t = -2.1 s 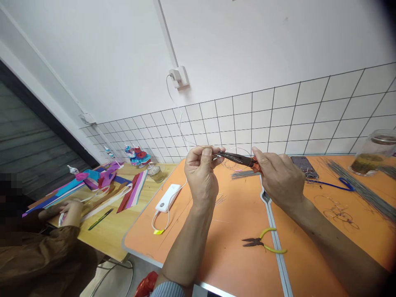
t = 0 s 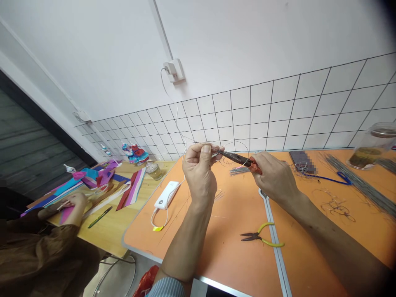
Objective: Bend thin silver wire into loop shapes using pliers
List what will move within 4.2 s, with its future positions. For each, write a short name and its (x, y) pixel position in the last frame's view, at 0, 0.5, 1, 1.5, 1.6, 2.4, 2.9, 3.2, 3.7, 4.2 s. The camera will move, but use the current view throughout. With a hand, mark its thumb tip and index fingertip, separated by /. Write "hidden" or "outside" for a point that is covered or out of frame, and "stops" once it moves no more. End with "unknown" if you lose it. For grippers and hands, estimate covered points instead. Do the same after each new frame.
right hand: (254, 162)/(251, 164) (258, 159)/(251, 152) (258, 159)/(250, 151) (257, 160)/(250, 150) (257, 160)/(251, 150) (257, 161)/(249, 153) (256, 161)/(248, 153) (256, 161)/(248, 153) (256, 162)/(248, 155) (255, 162)/(247, 156)

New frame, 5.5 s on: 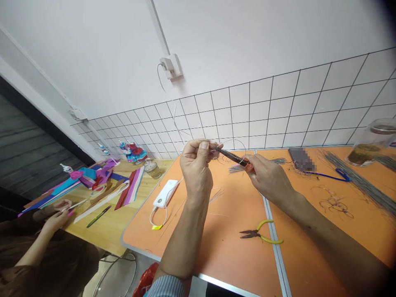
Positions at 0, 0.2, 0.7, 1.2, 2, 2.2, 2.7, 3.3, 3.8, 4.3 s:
red-handled long-nose pliers: (245, 163) (249, 167) (317, 236) (310, 237) (307, 242) stops
thin silver wire loop: (230, 151) (228, 151) (255, 180) (256, 183) (287, 194) (290, 193) (288, 194) (278, 192) (273, 196) (273, 198)
left hand: (210, 139)/(209, 144) (205, 137)/(204, 142) (245, 153)/(240, 159) (249, 155)/(248, 161) (283, 179)/(276, 169) (286, 183)/(281, 175) (284, 181)/(283, 185) (280, 177)/(279, 176) (278, 174)/(277, 179) (279, 176)/(275, 178)
right hand: (249, 163)/(243, 162) (255, 169)/(249, 164) (319, 243)/(329, 243) (315, 240)/(314, 236) (279, 154)/(283, 157) (288, 147)/(290, 152) (294, 152)/(296, 156) (275, 157)/(280, 158) (257, 158)/(267, 164) (251, 158)/(264, 167)

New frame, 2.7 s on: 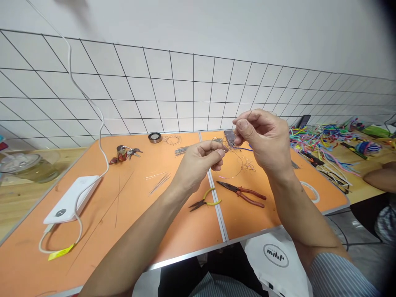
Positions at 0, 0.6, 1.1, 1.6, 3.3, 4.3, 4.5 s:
red-handled long-nose pliers: (240, 191) (240, 191) (240, 191) (240, 191) hidden (205, 142) (207, 141)
thin silver wire loop: (230, 159) (223, 159) (220, 163) (220, 165) (203, 149) (187, 131) (189, 130)
left hand: (226, 150)/(225, 153) (224, 147)/(223, 147) (223, 143)/(222, 149) (224, 145)/(221, 148) (193, 124)/(187, 132) (163, 109)/(160, 117) (163, 109)/(161, 117)
right hand: (237, 120)/(236, 127) (223, 124)/(225, 129) (208, 126)/(215, 134) (201, 126)/(212, 137) unknown

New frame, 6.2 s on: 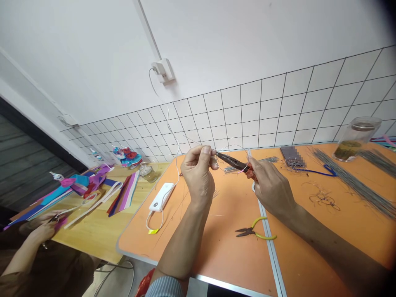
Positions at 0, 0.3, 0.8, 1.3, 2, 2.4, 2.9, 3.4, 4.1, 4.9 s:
red-handled long-nose pliers: (246, 168) (246, 169) (245, 170) (243, 171) (241, 174) (240, 175) stops
thin silver wire loop: (232, 158) (233, 159) (232, 158) (230, 160) (228, 162) (226, 163) stops
right hand: (256, 171)/(246, 158) (255, 171)/(246, 158) (255, 172)/(244, 159) (250, 176)/(238, 166) (244, 179)/(237, 179) (242, 182)/(237, 181) (240, 181)/(238, 183) (241, 184)/(239, 188) stops

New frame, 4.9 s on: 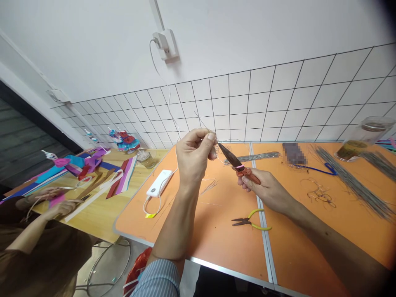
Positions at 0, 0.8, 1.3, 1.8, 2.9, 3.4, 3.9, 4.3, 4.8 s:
red-handled long-nose pliers: (241, 168) (240, 168) (243, 178) (255, 197) (256, 203) (256, 203) (257, 203) (258, 202) (246, 195)
thin silver wire loop: (231, 153) (230, 153) (233, 158) (235, 162) (248, 206) (247, 207) (249, 206) (248, 207) (260, 213)
right hand: (241, 176)/(237, 180) (242, 176)/(238, 180) (248, 186)/(243, 185) (258, 204)/(260, 200) (264, 210)/(265, 205) (264, 211)/(264, 205) (264, 213)/(265, 205) (268, 211)/(265, 204) (262, 199)/(257, 197)

